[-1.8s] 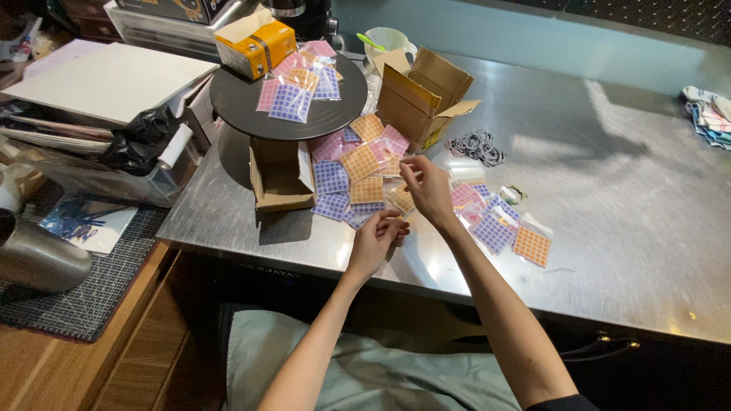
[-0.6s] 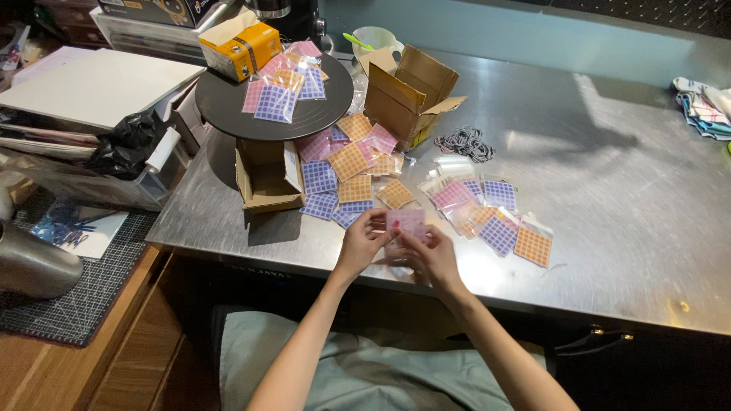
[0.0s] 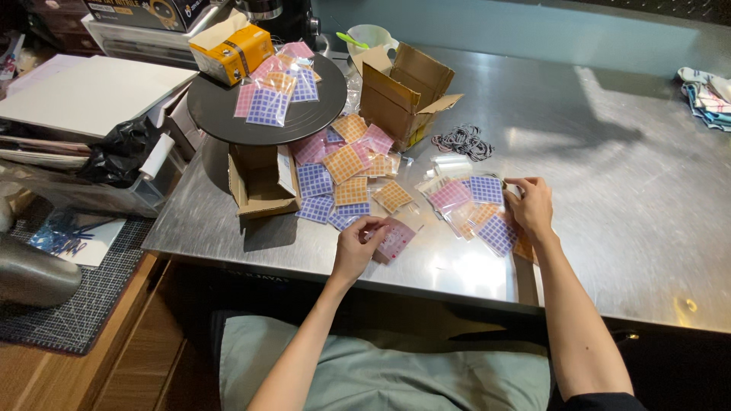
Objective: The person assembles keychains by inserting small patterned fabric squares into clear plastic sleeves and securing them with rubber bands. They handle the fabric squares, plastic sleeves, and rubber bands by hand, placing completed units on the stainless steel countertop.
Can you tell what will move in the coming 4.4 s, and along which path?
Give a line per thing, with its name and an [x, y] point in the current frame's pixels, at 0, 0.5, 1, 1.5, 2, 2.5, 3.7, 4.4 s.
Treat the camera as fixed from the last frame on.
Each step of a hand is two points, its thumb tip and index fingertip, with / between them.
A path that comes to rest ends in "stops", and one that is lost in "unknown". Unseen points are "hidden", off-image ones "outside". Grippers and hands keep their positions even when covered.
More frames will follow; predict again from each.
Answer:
dark elastic band with pale green charm: hidden [499, 180] [491, 167] [414, 211] [440, 189] [422, 222] [418, 236] [418, 251]
left hand: [389, 230]/[387, 222] [388, 228]/[386, 221] [400, 235]/[391, 223] [397, 231]/[397, 223] [395, 227]/[397, 223] [397, 230]/[398, 222] [404, 235]/[402, 226] [399, 231]/[391, 221]
right hand: [503, 192]/[505, 180] [500, 178]/[504, 178] [502, 170]/[508, 164] [425, 206]/[425, 196] [450, 187]/[454, 179] [426, 217]/[425, 208] [405, 225]/[406, 220] [414, 243]/[415, 247]

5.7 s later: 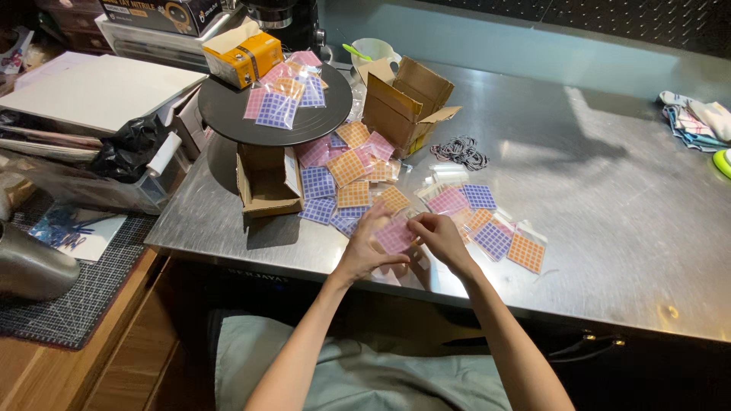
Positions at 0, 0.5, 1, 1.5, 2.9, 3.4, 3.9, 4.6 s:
pink checked sleeve: [395, 235] [400, 241] [398, 250] [402, 250] [387, 237] [394, 182] stops
dark elastic band with pale green charm: [416, 220] [436, 214] [401, 225] [412, 216] hidden hidden hidden hidden
left hand: [410, 261]/[392, 212] [395, 239]/[396, 229] [394, 233]/[397, 230] [397, 239]/[400, 235] [392, 233]/[390, 214] [388, 227]/[388, 215] [390, 233]/[394, 226] [389, 224]/[394, 226]
right hand: [403, 223]/[404, 230] [424, 221]/[429, 197] [402, 223]/[400, 232] [411, 215]/[411, 217] [396, 227]/[395, 222] [407, 179]/[412, 183] [439, 197]/[433, 182] [460, 144]/[487, 139]

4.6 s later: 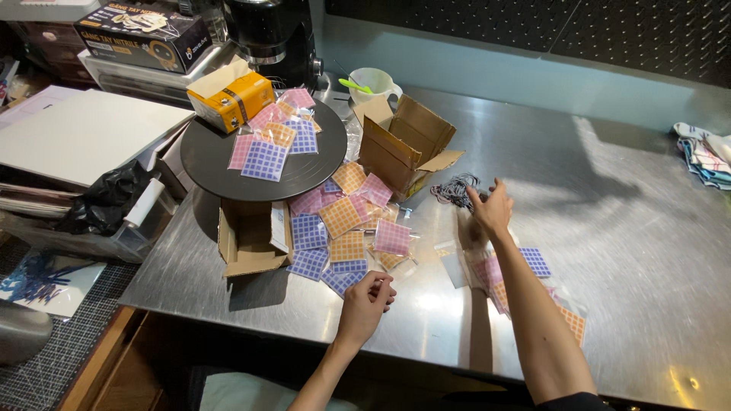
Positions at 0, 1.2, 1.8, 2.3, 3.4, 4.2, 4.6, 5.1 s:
white-backed sleeve: hidden [498, 277] [426, 303] [414, 292] [404, 303] [400, 302] [391, 297] [389, 294]
pile of dark elastic bands: [456, 191] [463, 225] stops
black elastic band: hidden [454, 250] [454, 250] [454, 250] [427, 270] [416, 286] hidden hidden
left hand: [388, 283]/[393, 284] [393, 286]/[399, 285] [426, 318]/[410, 285] [406, 300]/[396, 259] [402, 287]/[405, 286] [409, 300]/[405, 281] [406, 300]/[404, 275] [400, 301]/[401, 273]
right hand: [466, 185]/[495, 179] [503, 244]/[500, 243] [444, 307]/[435, 304] [428, 280]/[430, 276] [434, 268]/[431, 260] [410, 287]/[410, 280] [402, 283]/[400, 284] [400, 291]/[402, 283]

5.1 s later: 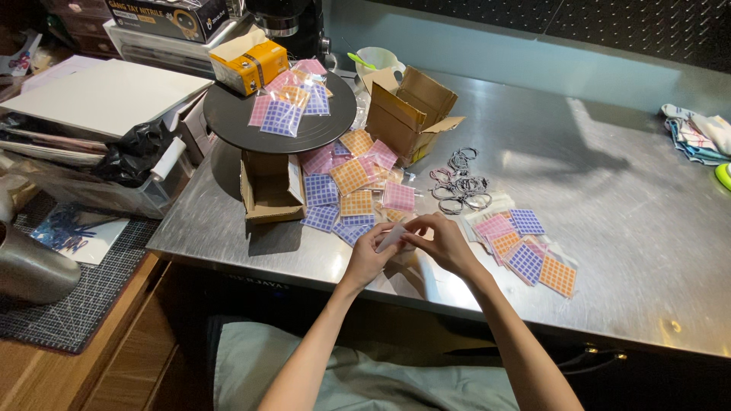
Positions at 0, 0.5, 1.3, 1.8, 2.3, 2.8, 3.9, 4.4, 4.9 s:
white-backed sleeve: [392, 239] [398, 241] [388, 204] stops
purple checked sleeve: hidden hidden hidden [466, 228] [404, 226] [405, 228] [416, 239] [407, 250] [406, 257]
pink checked sleeve with red charm: hidden hidden hidden [463, 226] [432, 228] [465, 241] [487, 244] stops
left hand: [402, 246]/[402, 222] [404, 243]/[397, 218] [395, 235]/[400, 232] [407, 243]/[402, 232] [400, 241]/[381, 210] [394, 240]/[386, 230] [419, 260]/[411, 225] [405, 244]/[400, 237] [403, 245]/[405, 236]
right hand: [401, 236]/[403, 231] [410, 235]/[414, 229] [486, 242]/[487, 242] [464, 216]/[469, 208] [441, 226]/[447, 217] [475, 238]/[479, 232] [415, 236]/[415, 234] [426, 229]/[435, 214] [416, 242]/[419, 238]

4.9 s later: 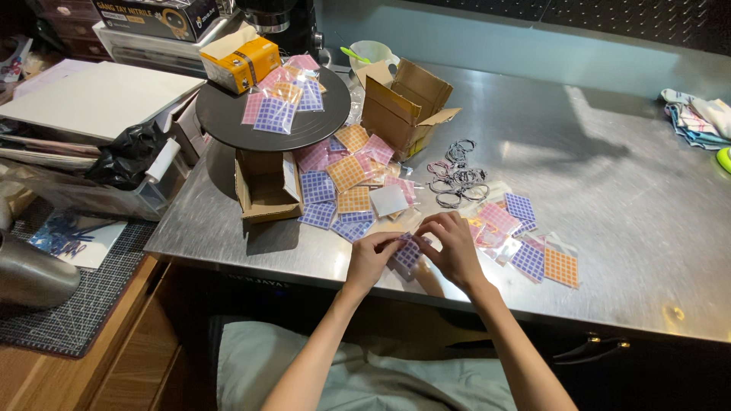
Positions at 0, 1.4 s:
thin black elastic band: [448, 200] [426, 212]
right hand: [415, 238]/[417, 234] [433, 207]/[432, 207]

